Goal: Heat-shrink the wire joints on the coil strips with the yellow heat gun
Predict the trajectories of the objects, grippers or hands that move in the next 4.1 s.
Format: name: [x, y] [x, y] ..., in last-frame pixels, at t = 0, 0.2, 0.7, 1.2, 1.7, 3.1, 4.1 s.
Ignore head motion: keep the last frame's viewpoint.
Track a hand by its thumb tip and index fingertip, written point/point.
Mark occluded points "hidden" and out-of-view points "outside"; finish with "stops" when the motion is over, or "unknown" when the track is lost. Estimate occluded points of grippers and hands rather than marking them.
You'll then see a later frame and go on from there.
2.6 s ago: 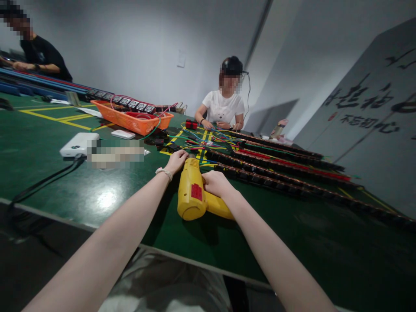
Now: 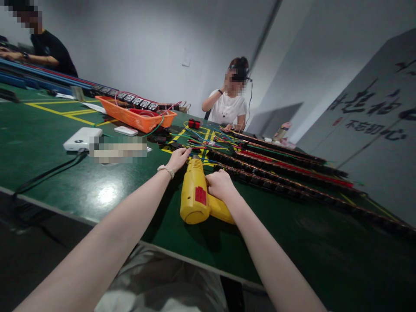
yellow heat gun: [196, 194] [197, 195] [197, 195] [197, 199] [209, 199] [217, 196] [215, 199]
right hand: [207, 186]/[207, 185] [208, 186]/[207, 186] [209, 186]/[206, 186] [209, 188]/[206, 188] [220, 191]/[217, 191] [228, 186]/[226, 188] [226, 190]/[224, 191]

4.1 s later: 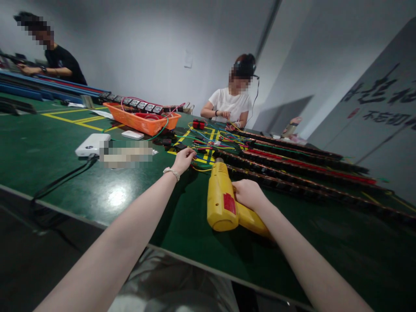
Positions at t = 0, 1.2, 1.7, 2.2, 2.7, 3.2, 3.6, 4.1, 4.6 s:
yellow heat gun: [223, 200] [255, 202] [247, 207] [247, 206] [245, 212] [219, 209] [208, 204] stops
small black connector block with wires: hidden [163, 140] [160, 143] [191, 165] [191, 162] [191, 159] stops
left hand: [195, 153]/[196, 155] [186, 152]/[184, 146] [165, 140]/[164, 141] [192, 162]/[196, 163] [196, 169]/[195, 160] [196, 166]/[193, 153] [194, 161]/[191, 154] stops
right hand: [234, 191]/[233, 192] [259, 195]/[257, 197] [251, 197]/[249, 198] [252, 197]/[249, 198] [248, 200]/[243, 201] [224, 195]/[222, 197] [216, 191]/[211, 183] [216, 190]/[208, 165] [215, 194]/[208, 168]

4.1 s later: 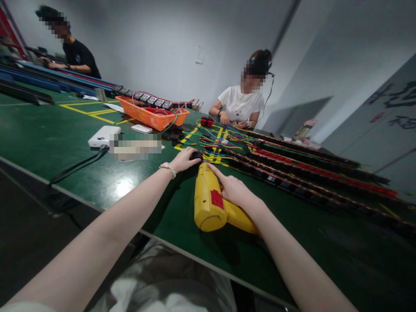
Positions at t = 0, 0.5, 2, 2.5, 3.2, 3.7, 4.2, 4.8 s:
yellow heat gun: [211, 200] [211, 202] [215, 208] [214, 208] [236, 202] [212, 204] [212, 204] [229, 196]
right hand: [221, 189]/[215, 164] [219, 193]/[215, 166] [213, 180]/[216, 168] [212, 181]/[214, 167] [233, 177]/[233, 165] [210, 176]/[211, 163] [212, 176]/[212, 164] [230, 171]/[229, 162]

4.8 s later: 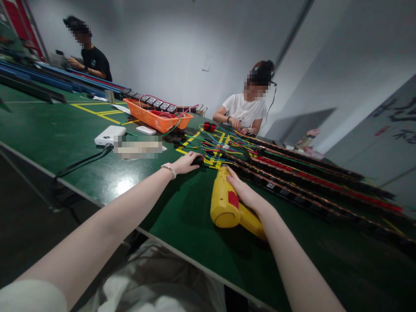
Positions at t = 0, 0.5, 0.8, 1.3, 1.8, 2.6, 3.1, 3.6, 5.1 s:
yellow heat gun: [226, 199] [212, 206] [212, 206] [233, 207] [228, 206] [221, 206] [228, 202] hidden [229, 205]
left hand: [199, 167]/[202, 156] [199, 167]/[201, 155] [198, 168]/[201, 155] [195, 169]/[199, 154] [197, 168]/[198, 154] [202, 162]/[203, 159] [202, 164]/[205, 161] stops
right hand: [229, 175]/[229, 167] [211, 177]/[211, 165] [212, 178]/[212, 167] [229, 180]/[228, 170] [227, 178]/[227, 168] [222, 179]/[220, 167] [228, 177]/[227, 167] unknown

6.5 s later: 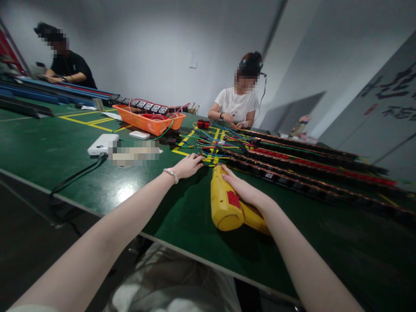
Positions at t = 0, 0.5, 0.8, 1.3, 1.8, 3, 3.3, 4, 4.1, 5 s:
yellow heat gun: [227, 201] [221, 210] [221, 210] [224, 203] [221, 205] [224, 202] [222, 205] [224, 200] stops
right hand: [224, 174]/[223, 164] [216, 179]/[213, 168] [217, 179]/[214, 167] [222, 174]/[221, 164] [218, 174]/[217, 163] [223, 173]/[221, 163] [219, 174]/[217, 164] [224, 171]/[223, 163] [224, 171]/[223, 162] unknown

